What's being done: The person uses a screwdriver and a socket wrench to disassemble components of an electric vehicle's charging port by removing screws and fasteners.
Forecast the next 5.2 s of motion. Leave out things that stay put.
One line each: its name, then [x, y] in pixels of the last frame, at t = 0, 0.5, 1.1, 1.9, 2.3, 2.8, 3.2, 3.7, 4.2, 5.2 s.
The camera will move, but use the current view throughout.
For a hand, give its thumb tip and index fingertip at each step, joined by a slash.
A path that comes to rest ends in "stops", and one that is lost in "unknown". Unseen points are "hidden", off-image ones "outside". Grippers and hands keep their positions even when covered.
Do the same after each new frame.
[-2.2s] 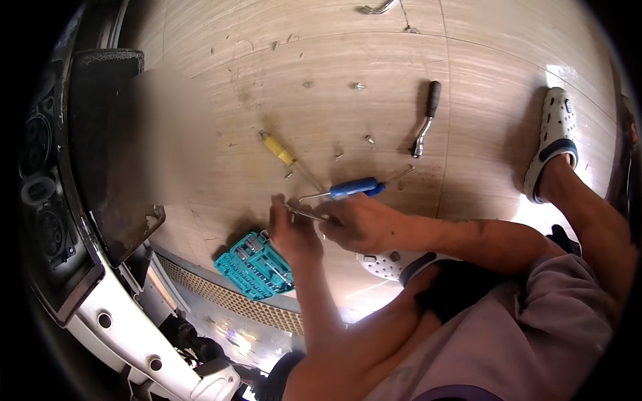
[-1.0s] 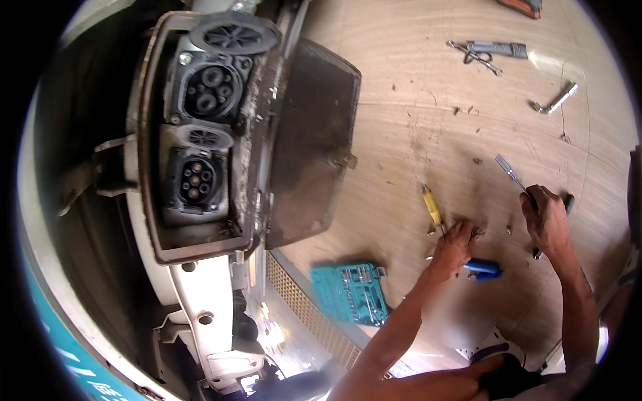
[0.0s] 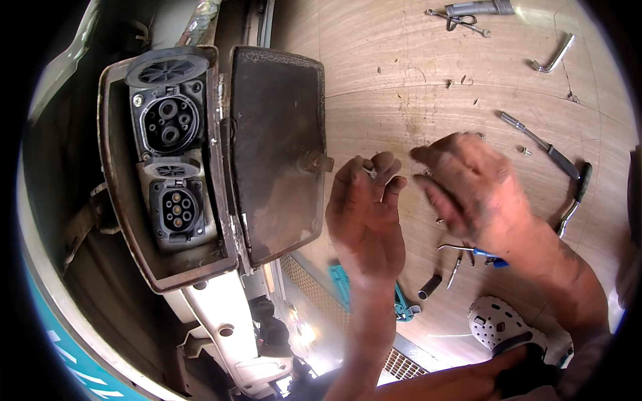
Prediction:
small silver screw: [369, 172] [347, 168] [245, 245] hidden hidden hidden hidden hidden hidden hidden
left hand: [349, 177]/[361, 157] [365, 161]/[378, 135] [310, 175]/[329, 148] [431, 202]/[448, 189] [449, 207]/[466, 192] [410, 213]/[427, 196] [415, 212]/[433, 194] [422, 200]/[438, 186] [430, 199]/[444, 185] [426, 209]/[433, 198]
right hand: [441, 183]/[434, 153] [555, 164]/[555, 142] [351, 191]/[327, 162] [221, 80]/[223, 69] [215, 83]/[220, 74] [229, 72]/[235, 62] [235, 72]/[235, 64] [222, 75]/[231, 65] [238, 71]/[236, 65] [228, 72]/[233, 64]

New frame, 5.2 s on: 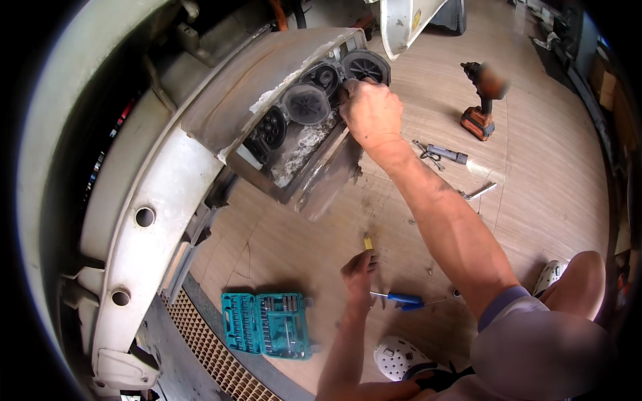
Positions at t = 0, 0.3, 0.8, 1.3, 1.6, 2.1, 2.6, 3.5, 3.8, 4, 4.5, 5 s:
yellow-handled screwdriver: [369, 248] [369, 248] [369, 248] [369, 248] [369, 248] [375, 268] [379, 264] [381, 265] [379, 256] [375, 256] [387, 242] [380, 219]
blue-handled hook tool: [395, 297] [395, 297] [395, 297] [395, 297] [395, 297] [395, 297] [408, 291] [408, 290] [398, 286] [396, 281] stops
left hand: [366, 255]/[370, 251] [366, 267]/[365, 267] [371, 272]/[366, 271] [379, 271]/[368, 269] [379, 273]/[370, 273] [376, 275]/[371, 273] [378, 273]/[374, 268] [373, 266]/[374, 263] [365, 264]/[365, 259] [359, 266]/[359, 260] [337, 266]/[336, 257] [334, 247]/[329, 238]
right hand: [344, 95]/[347, 94] [346, 98]/[347, 95] [342, 99]/[342, 93] [343, 103]/[345, 99] [350, 100]/[349, 99] [347, 100]/[348, 99] [347, 101]/[349, 96] [343, 103]/[348, 99] [344, 102]/[348, 98] [342, 102]/[345, 99] [343, 111]/[345, 103] [365, 104]/[367, 97]

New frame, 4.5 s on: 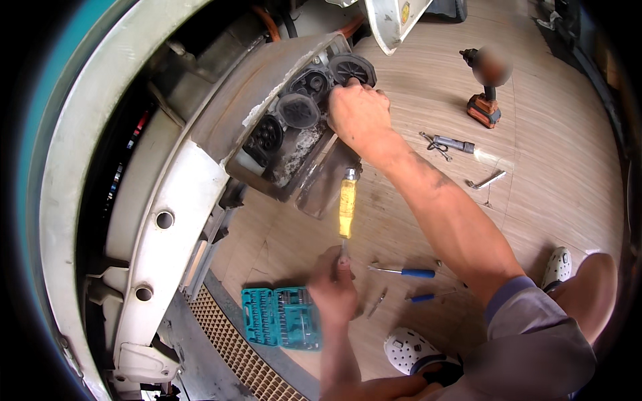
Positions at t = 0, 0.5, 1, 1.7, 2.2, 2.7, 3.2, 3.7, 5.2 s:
yellow-handled screwdriver: [345, 233] [345, 217] [458, 161] [392, 145] [389, 142] [381, 143] [385, 140] [384, 139] [389, 137]
left hand: [342, 258]/[341, 250] [334, 240]/[331, 232] [410, 145]/[411, 130] [369, 108]/[374, 113] [365, 105]/[370, 109] [360, 108]/[370, 110] [356, 110]/[365, 111] [321, 123]/[327, 115] [332, 115]/[330, 107]
right hand: [341, 112]/[343, 104] [358, 104]/[361, 97] [474, 177]/[463, 171] [411, 175]/[413, 148] [408, 170]/[410, 142] [398, 157]/[393, 149] [400, 175]/[410, 148] [398, 159]/[407, 170] [401, 141]/[390, 160]

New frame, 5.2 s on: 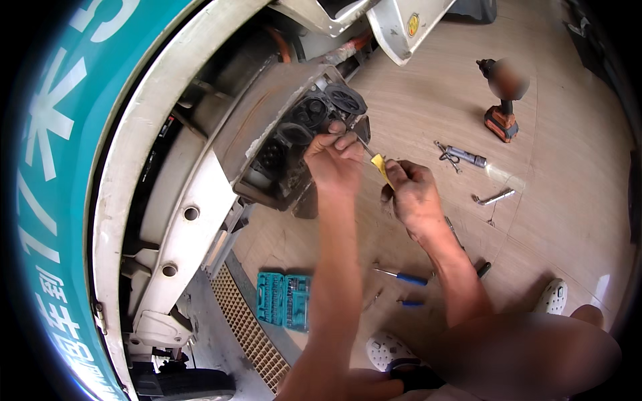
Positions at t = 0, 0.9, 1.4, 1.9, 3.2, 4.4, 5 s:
yellow-handled screwdriver: [376, 159] [378, 156] [374, 151] [377, 151] [383, 149] [375, 163] [376, 168]
left hand: [329, 136]/[328, 127] [341, 129]/[340, 121] [355, 125]/[360, 130] [358, 123]/[359, 129] [343, 119]/[346, 128] [356, 130]/[349, 120] [356, 126]/[356, 123]
right hand: [390, 162]/[381, 177] [395, 164]/[384, 164] [396, 159]/[390, 156] [397, 159]/[383, 159] [380, 156]/[370, 165] [378, 167]/[370, 172] [384, 164]/[373, 163]

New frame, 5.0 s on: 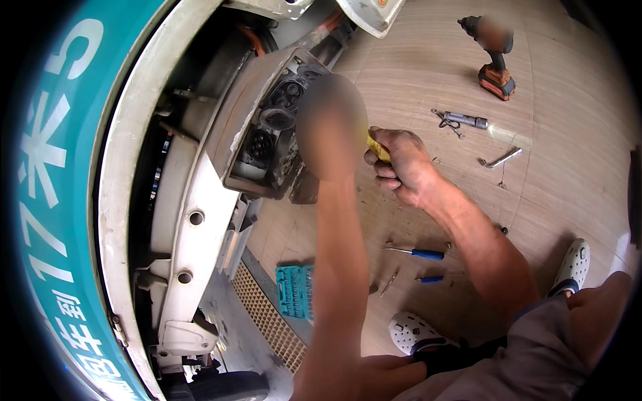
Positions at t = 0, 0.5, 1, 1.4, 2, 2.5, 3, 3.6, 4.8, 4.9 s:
yellow-handled screwdriver: [370, 142] [375, 133] [372, 132] [372, 124] [374, 131] [375, 133] [375, 129] [373, 128] [372, 111] [377, 114]
left hand: [345, 105]/[344, 101] [348, 103]/[348, 100] [339, 98]/[343, 105] [340, 101]/[340, 100] [335, 96]/[340, 104] [345, 102]/[343, 98] [341, 93]/[345, 101] [342, 101]/[343, 100] [343, 95]/[346, 95] [347, 90]/[348, 92]
right hand: [376, 136]/[365, 137] [385, 126]/[373, 140] [385, 132]/[376, 143] [376, 141]/[377, 143] [384, 125]/[379, 133] [386, 132]/[378, 145] [388, 126]/[377, 143] [384, 131]/[377, 138] [389, 120]/[391, 130] [392, 134]/[400, 124]

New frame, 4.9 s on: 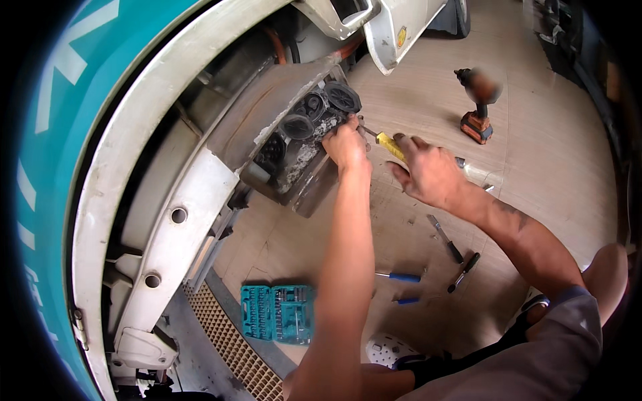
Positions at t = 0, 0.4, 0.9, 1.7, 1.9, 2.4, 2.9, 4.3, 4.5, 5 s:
yellow-handled screwdriver: [381, 138] [382, 135] [384, 139] [382, 137] [381, 138] [374, 135] [380, 139] [370, 120] [362, 113] [366, 111]
left hand: [355, 113]/[357, 114] [355, 109]/[359, 112] [359, 112]/[364, 115] [355, 112]/[360, 115] [355, 114]/[358, 115] [353, 114]/[358, 117] [353, 112]/[360, 117] [335, 89]/[335, 87] [333, 89]/[343, 88] [334, 83]/[347, 84]
right hand: [396, 157]/[400, 149] [388, 147]/[389, 158] [393, 146]/[390, 133] [393, 143]/[388, 138] [394, 138]/[384, 144] [388, 153]/[383, 136] [390, 144]/[389, 144] [391, 145]/[391, 134] [389, 134]/[387, 127] [376, 121]/[376, 122]

